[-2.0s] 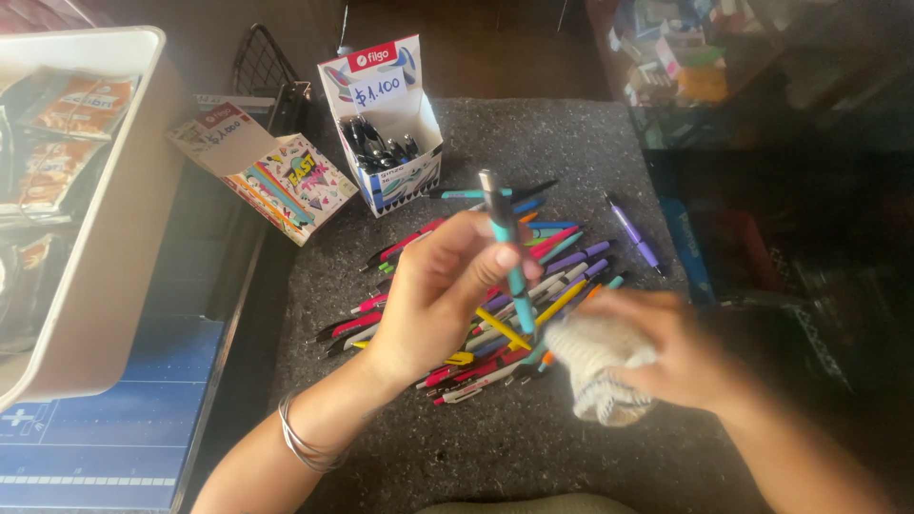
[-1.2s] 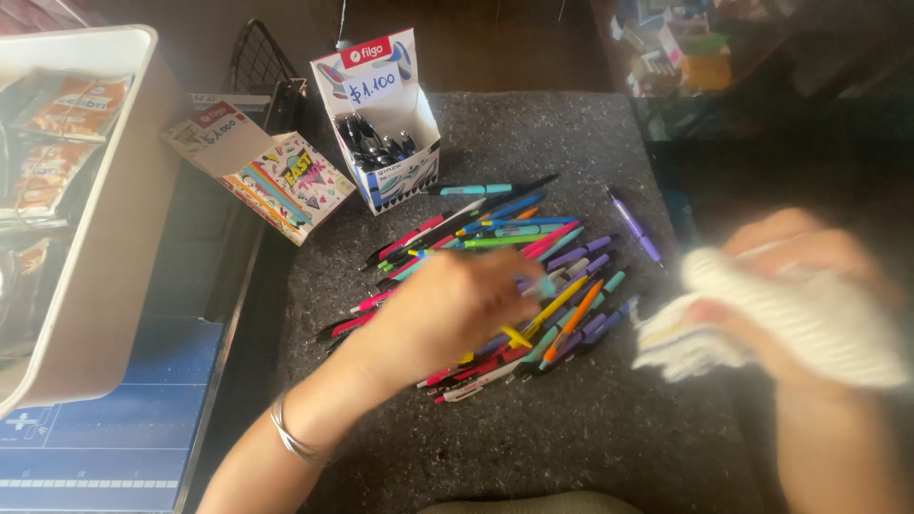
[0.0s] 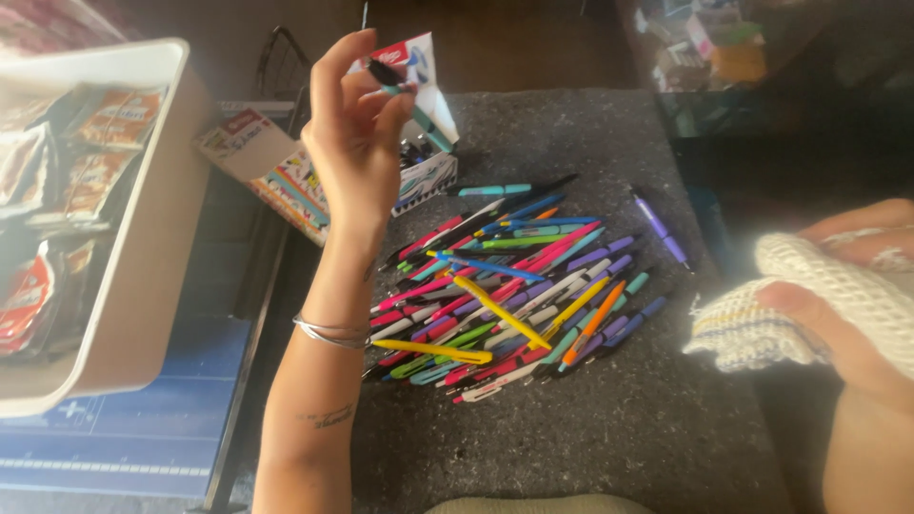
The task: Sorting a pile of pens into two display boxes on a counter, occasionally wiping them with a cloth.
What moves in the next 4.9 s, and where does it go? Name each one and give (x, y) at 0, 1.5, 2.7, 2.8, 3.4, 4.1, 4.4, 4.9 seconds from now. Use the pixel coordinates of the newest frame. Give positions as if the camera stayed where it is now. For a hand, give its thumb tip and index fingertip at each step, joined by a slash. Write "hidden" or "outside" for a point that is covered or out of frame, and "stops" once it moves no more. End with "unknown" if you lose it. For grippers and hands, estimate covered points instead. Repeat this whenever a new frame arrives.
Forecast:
white knitted cloth: (807, 303) (775, 294) (771, 294) (775, 295) (772, 275) (631, 331) (691, 281) (737, 354)
red pen with black top: (426, 237) (426, 237) hidden hidden hidden (605, 266) (626, 257) (634, 333)
left hand: (402, 97)/(368, 45) (437, 141)/(443, 108) (426, 190)/(421, 208) (398, 232)/(413, 228) (411, 216)/(428, 216) (632, 275)/(620, 270) (633, 323)/(596, 190) (678, 390)/(637, 263)
right hand: (763, 285)/(820, 259) (734, 279)/(779, 254) (730, 288)/(782, 248) (729, 288)/(776, 253) (710, 288)/(789, 208) (587, 330)/(608, 300) (636, 295)/(647, 243) (647, 348)/(676, 342)

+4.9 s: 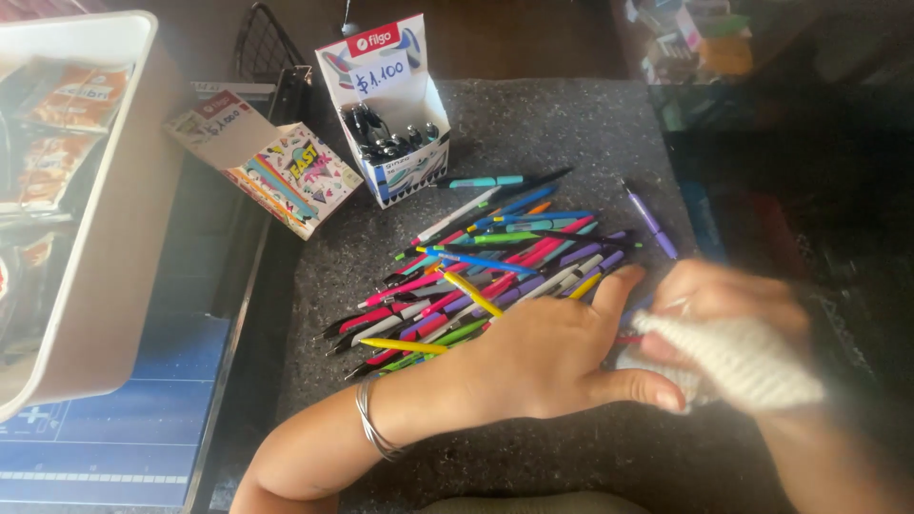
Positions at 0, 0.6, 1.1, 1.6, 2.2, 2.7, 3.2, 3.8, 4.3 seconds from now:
white knitted cloth: (728, 360) (798, 308) (780, 303) (767, 303) (757, 299) (759, 300) (767, 294) (599, 289) (689, 275)
red pen with black top: (628, 340) (352, 74) (375, 92) (391, 100) (397, 123) hidden hidden hidden hidden
light blue pen with black top: hidden hidden hidden hidden hidden hidden hidden (555, 248) (645, 267)
left hand: (673, 401)/(629, 265) (357, 80)/(367, 16) (382, 88)/(381, 85) (394, 109)/(378, 120) (414, 114)/(387, 140) (378, 251)/(402, 250) (422, 263)/(433, 274) (584, 273)/(556, 276) (616, 279)/(633, 249)
right hand: (639, 352)/(668, 346) (757, 272)/(827, 275) (728, 275)/(790, 262) (729, 270)/(782, 270) (732, 269)/(789, 253) (741, 264)/(765, 270) (751, 258)/(763, 245) (552, 297)/(573, 238) (642, 315)/(651, 197)

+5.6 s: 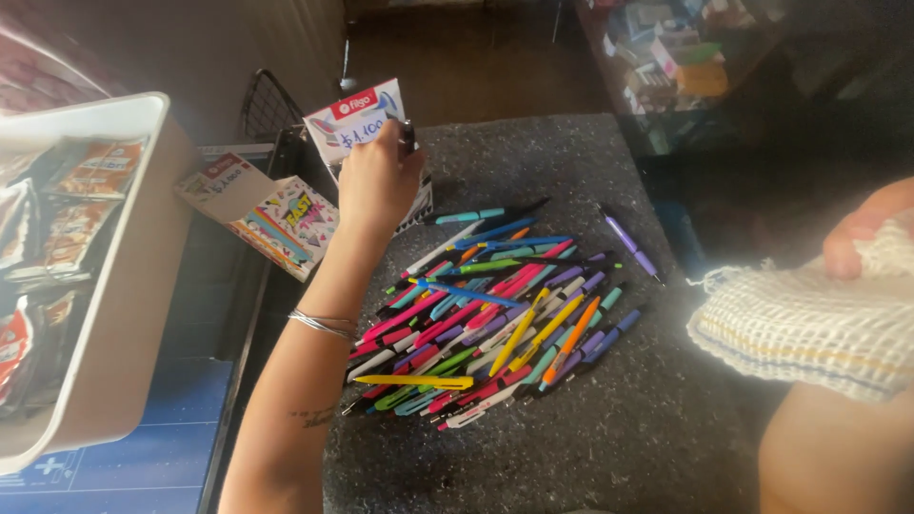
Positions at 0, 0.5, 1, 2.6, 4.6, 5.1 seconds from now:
white knitted cloth: hidden (862, 339) (854, 331) (588, 301) (777, 269) (668, 243)
dark blue pen with black top: (607, 340) (607, 340) (607, 340) (523, 244) hidden hidden
teal pen with black top: (466, 216) (466, 216) (466, 216) (466, 216) (466, 216) (483, 231)
left hand: (419, 158)/(402, 147) (525, 250)/(520, 243) (571, 369)/(568, 355) (520, 284)/(527, 270) (447, 222)/(472, 190) (452, 230)/(466, 229)

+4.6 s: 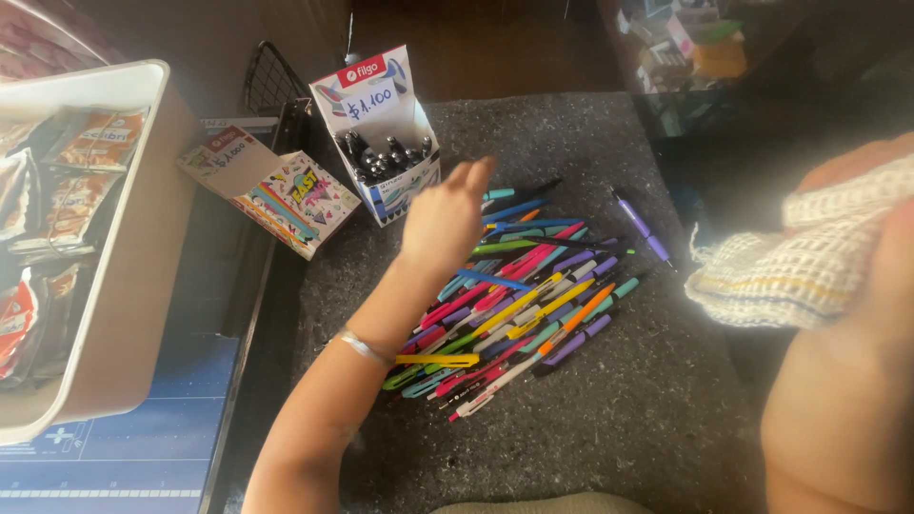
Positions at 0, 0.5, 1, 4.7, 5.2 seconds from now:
white knitted cloth: (800, 257) (689, 227) (574, 274) hidden hidden
teal pen with black top: (493, 196) (512, 219) (535, 247) hidden hidden
left hand: (456, 202)/(482, 170) (461, 211)/(475, 210) (561, 264)/(557, 234) (391, 304)/(390, 302) (386, 297)/(386, 279)
right hand: outside/(897, 195) (657, 241)/(755, 156) (548, 270)/(554, 236) unknown

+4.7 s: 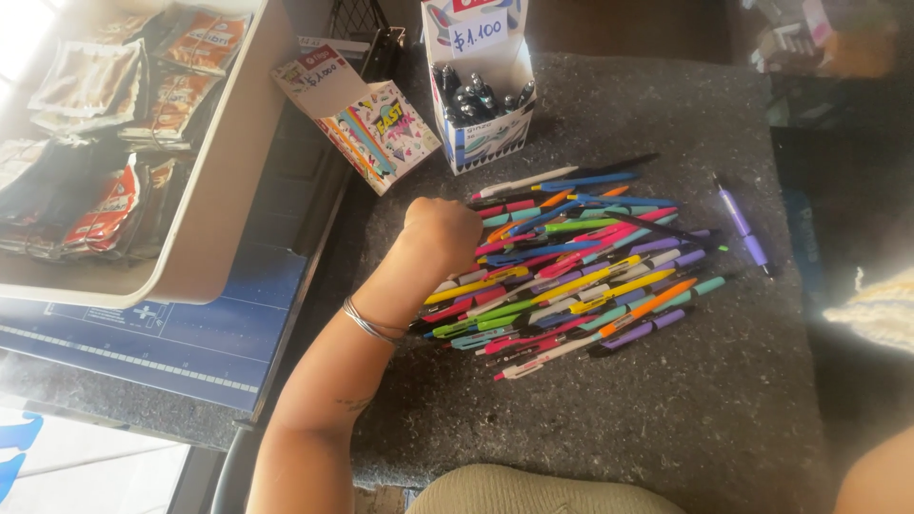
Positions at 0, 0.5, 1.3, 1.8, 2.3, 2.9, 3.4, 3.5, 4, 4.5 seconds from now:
white knitted cloth: hidden hidden (724, 288) (635, 299) (707, 311) hidden hidden hidden (857, 276) (613, 310)
red pen with black top: (493, 210) (484, 206) (566, 250) (624, 235) (558, 121) (501, 22) hidden hidden hidden hidden
gray pen with black top: hidden hidden hidden (454, 297) (454, 297) hidden hidden hidden hidden (582, 325)
left hand: (452, 257)/(452, 255) (450, 248)/(451, 231) (567, 262)/(561, 248) (648, 254)/(648, 238) (647, 313)/(646, 312) (500, 59)/(497, 17) (463, 291)/(456, 269) (463, 306)/(465, 277) (464, 275)/(465, 256) (608, 264)/(633, 241)

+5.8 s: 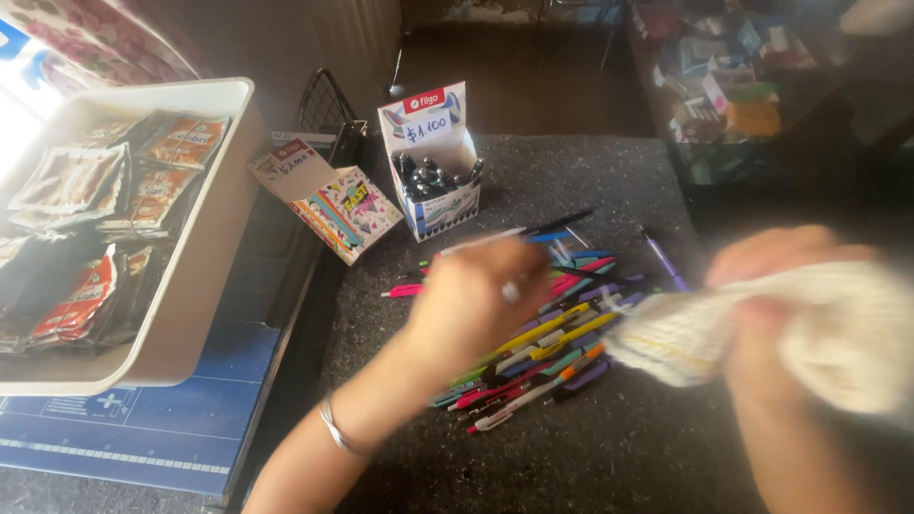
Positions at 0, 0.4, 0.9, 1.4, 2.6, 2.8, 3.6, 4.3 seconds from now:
white knitted cloth: (771, 326) (805, 323) (765, 319) (780, 325) (630, 444) (608, 432) stops
gray pen with black top: (517, 288) (464, 120) (464, 150) (435, 120) (373, 139) hidden hidden hidden
left hand: (537, 273)/(537, 275) (466, 133)/(452, 133) (456, 151)/(451, 151) (408, 80)/(402, 79) (377, 151)/(364, 139) (413, 203)/(382, 160) (392, 156)/(384, 116) (445, 216)/(405, 176)
right hand: (747, 303)/(800, 282) (814, 318)/(838, 274) (806, 311)/(811, 271) (801, 315)/(810, 269) (625, 477)/(603, 403) (573, 341)/(556, 297) (445, 160)/(453, 157) (368, 195)/(416, 161)

